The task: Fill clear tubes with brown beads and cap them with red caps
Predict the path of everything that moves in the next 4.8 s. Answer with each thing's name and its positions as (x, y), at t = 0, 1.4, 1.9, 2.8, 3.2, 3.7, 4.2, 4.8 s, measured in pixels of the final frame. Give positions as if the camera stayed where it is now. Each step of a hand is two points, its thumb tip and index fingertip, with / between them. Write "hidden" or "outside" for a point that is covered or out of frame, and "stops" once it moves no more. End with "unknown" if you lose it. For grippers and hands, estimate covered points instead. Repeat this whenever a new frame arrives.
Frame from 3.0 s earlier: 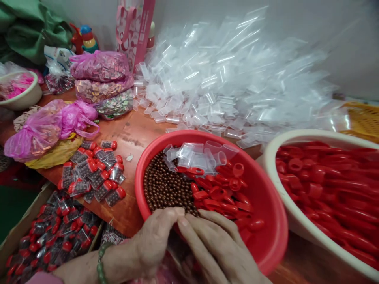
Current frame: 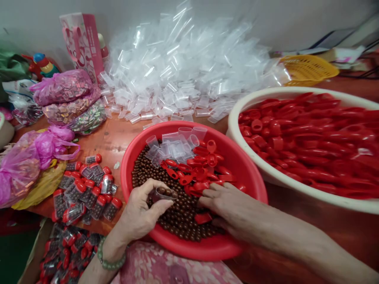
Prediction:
clear plastic tube: (164, 195) (154, 190) (145, 190) (146, 188) (148, 187) (148, 189) (147, 193) (158, 194)
red plastic cap: hidden (183, 190) (166, 195) (176, 185) (168, 184) (164, 183) (145, 187) (150, 187)
left hand: (170, 197)/(168, 193) (163, 195)/(164, 191) (162, 196)/(157, 186) (161, 190)/(159, 184) (164, 191)/(160, 186) (160, 193)/(161, 189) (166, 201)/(172, 190) (168, 201)/(171, 197)
right hand: (209, 212)/(200, 215) (199, 194)/(178, 189) (170, 200)/(171, 210) (180, 183)/(185, 183) (171, 189)/(173, 190) (167, 189)/(165, 183) (155, 190)/(142, 189) (160, 191)/(148, 191)

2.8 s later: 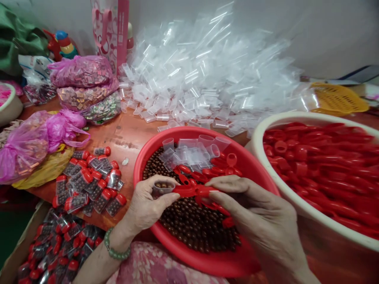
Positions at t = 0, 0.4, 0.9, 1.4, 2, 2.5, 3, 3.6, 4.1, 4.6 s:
clear plastic tube: (163, 189) (165, 189) (166, 190) (166, 195) (173, 198) (176, 196) (174, 199) (169, 195) (171, 200) (133, 257)
red plastic cap: (201, 192) (192, 190) (188, 188) (168, 188) (170, 189) (179, 189) (175, 190) (170, 186) (173, 186) (140, 248)
left hand: (181, 194)/(177, 187) (185, 196)/(178, 190) (182, 197)/(180, 192) (190, 207)/(195, 196) (186, 207)/(188, 203) (195, 208)/(190, 206) (194, 215)/(183, 211) (192, 205)/(186, 205) (169, 169)/(181, 197) (138, 232)/(144, 260)
right hand: (207, 191)/(212, 192) (195, 195)/(197, 196) (191, 194)/(191, 187) (176, 193)/(167, 190) (181, 195)/(170, 193) (184, 192)/(178, 190) (183, 196)/(173, 191) (166, 204)/(162, 176) (166, 202)/(167, 174) (165, 232)/(155, 208)

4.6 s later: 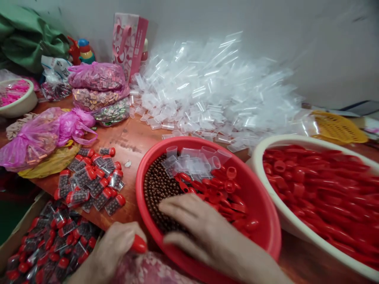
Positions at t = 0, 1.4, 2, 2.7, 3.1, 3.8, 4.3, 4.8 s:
clear plastic tube: hidden (160, 201) (170, 200) (173, 210) (170, 206) (167, 206) (170, 198) (168, 194)
red plastic cap: hidden hidden hidden hidden hidden hidden (185, 184) (186, 201)
left hand: (137, 228)/(140, 256) (176, 230)/(153, 181) (169, 207)/(168, 188) (174, 210)/(185, 205) (173, 208)/(182, 208) (171, 209)/(178, 205) (173, 203)/(178, 199) (176, 199)/(180, 193)
right hand: (163, 231)/(156, 208) (168, 207)/(156, 210) (170, 205)/(167, 205) (182, 210)/(165, 207) (179, 210)/(168, 210) (201, 203)/(205, 207) (188, 187)/(185, 187) (186, 205)/(182, 196)

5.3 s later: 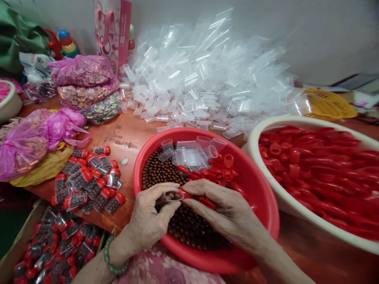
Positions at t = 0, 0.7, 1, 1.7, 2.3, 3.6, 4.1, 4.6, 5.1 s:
clear plastic tube: (171, 197) (169, 197) (166, 196) (164, 196) (161, 203) (45, 258) hidden hidden hidden
red plastic cap: (185, 194) (171, 186) (171, 187) (166, 183) (163, 189) hidden hidden hidden hidden
clear plastic tube: hidden hidden hidden hidden hidden (165, 160) (162, 171) (162, 189) (167, 192)
left hand: (178, 202)/(184, 194) (180, 200)/(181, 198) (175, 193)/(183, 198) (163, 172)/(169, 185) (164, 176)/(174, 192) (52, 250)/(47, 256) (115, 222)/(120, 220) (143, 214)/(148, 207) (168, 196)/(168, 180)
right hand: (186, 199)/(181, 195) (176, 191)/(174, 191) (178, 194)/(174, 193) (164, 198)/(158, 182) (168, 204)/(157, 186) (171, 161)/(167, 159) (163, 175)/(163, 179) (161, 195)/(158, 197) (166, 199)/(166, 195)

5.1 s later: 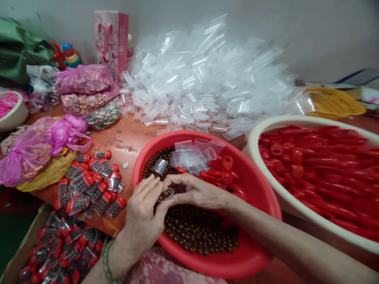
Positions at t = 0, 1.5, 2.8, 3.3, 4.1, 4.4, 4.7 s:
clear plastic tube: (166, 195) (171, 200) (172, 200) (176, 206) (180, 204) (177, 206) (171, 201)
red plastic cap: hidden hidden (175, 190) (176, 196) (181, 198) (180, 196) (173, 189)
left hand: (167, 199)/(167, 183) (179, 207)/(182, 202) (188, 212)/(188, 201) (187, 217)/(187, 210) (190, 211)/(188, 210) (186, 193)/(188, 209) (178, 186)/(186, 202)
right hand: (165, 202)/(165, 198) (199, 208)/(198, 200) (179, 192)/(174, 189) (181, 201)/(175, 202) (190, 209)/(175, 200) (194, 208)/(186, 182) (196, 199)/(200, 186)

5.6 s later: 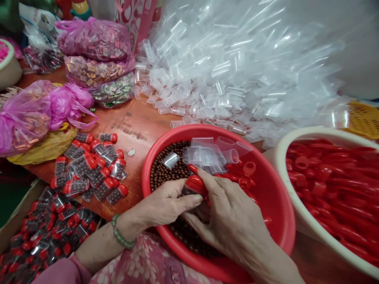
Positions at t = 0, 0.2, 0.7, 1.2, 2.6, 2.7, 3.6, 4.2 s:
clear plastic tube: (192, 197) (191, 198) (183, 203) hidden hidden hidden hidden hidden
red plastic cap: (196, 185) (193, 186) (185, 187) hidden hidden hidden hidden hidden
clear plastic tube: (171, 161) (171, 161) (171, 161) (171, 161) (162, 192) (166, 198) (178, 199) (182, 185)
left hand: (217, 202)/(214, 202) (218, 199)/(218, 203) (189, 173)/(206, 183) unknown
right hand: (182, 203)/(193, 168) (183, 203)/(188, 174) (177, 202)/(186, 176) (181, 242)/(172, 206) (167, 196)/(158, 197) (165, 202)/(158, 199) (173, 203)/(167, 198) (176, 207)/(168, 209)

